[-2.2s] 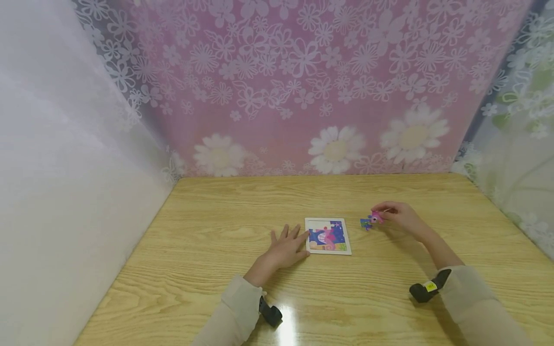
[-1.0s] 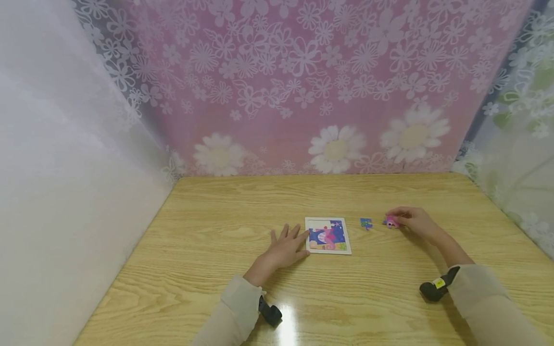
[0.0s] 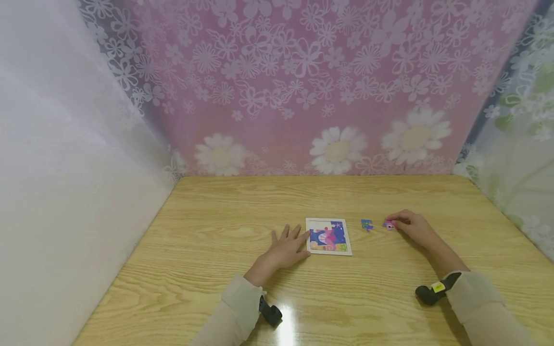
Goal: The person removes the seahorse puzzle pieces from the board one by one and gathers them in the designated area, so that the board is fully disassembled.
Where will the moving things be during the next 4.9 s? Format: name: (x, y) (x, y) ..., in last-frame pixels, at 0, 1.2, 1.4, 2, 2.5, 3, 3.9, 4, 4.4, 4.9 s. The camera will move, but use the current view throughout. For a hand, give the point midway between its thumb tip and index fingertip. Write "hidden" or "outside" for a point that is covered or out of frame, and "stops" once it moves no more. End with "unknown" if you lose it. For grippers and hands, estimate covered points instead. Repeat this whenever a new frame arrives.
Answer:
right hand: (394, 219) (393, 221) (393, 221) (397, 215) (388, 210) (362, 212) (340, 227) stops

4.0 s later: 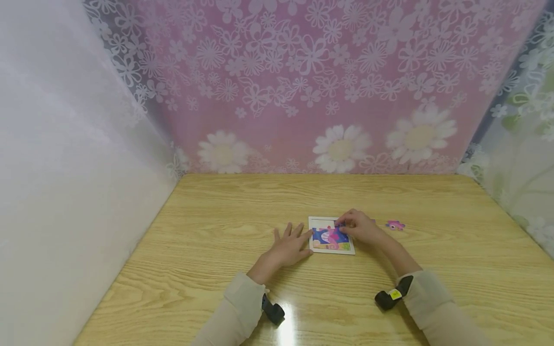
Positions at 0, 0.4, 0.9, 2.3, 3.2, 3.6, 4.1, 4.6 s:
dark blue dotted corner puzzle piece: (338, 224) (339, 224) (340, 224) (339, 222) (343, 221) (357, 218) (376, 219) (393, 219)
right hand: (343, 227) (343, 227) (343, 228) (345, 220) (347, 217) (360, 214) (380, 214) (397, 214)

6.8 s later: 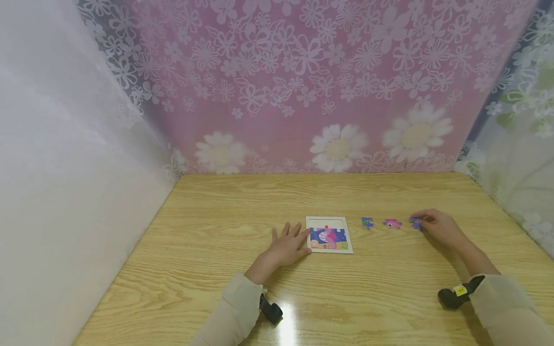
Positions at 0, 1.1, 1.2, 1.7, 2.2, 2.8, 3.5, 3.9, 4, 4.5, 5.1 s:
right hand: (419, 218) (420, 219) (420, 219) (421, 219) (421, 212) (384, 209) (337, 217) (323, 222) (322, 223) (322, 228) (321, 230)

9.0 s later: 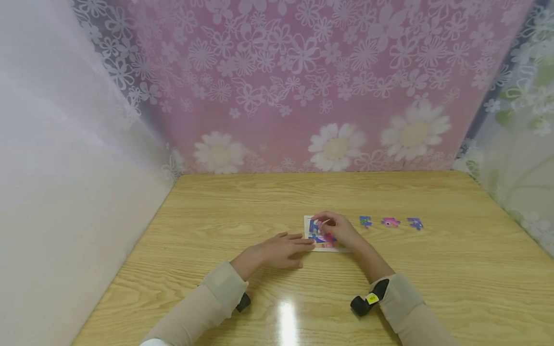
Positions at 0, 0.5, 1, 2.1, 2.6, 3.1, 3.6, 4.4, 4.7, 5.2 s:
blue puzzle piece with pale fin patch: (316, 227) (319, 224) (332, 218) (365, 220) (374, 221) (372, 231) (371, 236) stops
left hand: (315, 254) (315, 254) (311, 237) (314, 237) unknown
right hand: (322, 222) (325, 219) (336, 212) (370, 213) (378, 216) (377, 226) (375, 231) stops

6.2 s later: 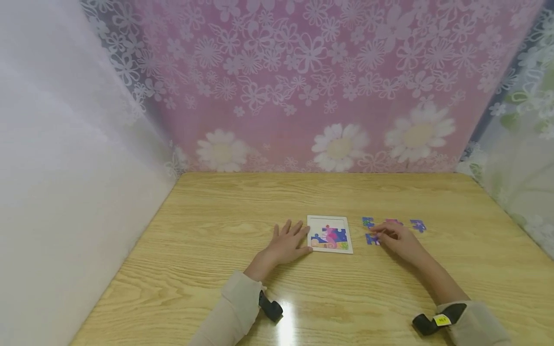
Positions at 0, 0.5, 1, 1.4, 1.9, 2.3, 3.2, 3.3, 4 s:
right hand: (378, 231) (360, 223) (338, 223) (334, 226) stops

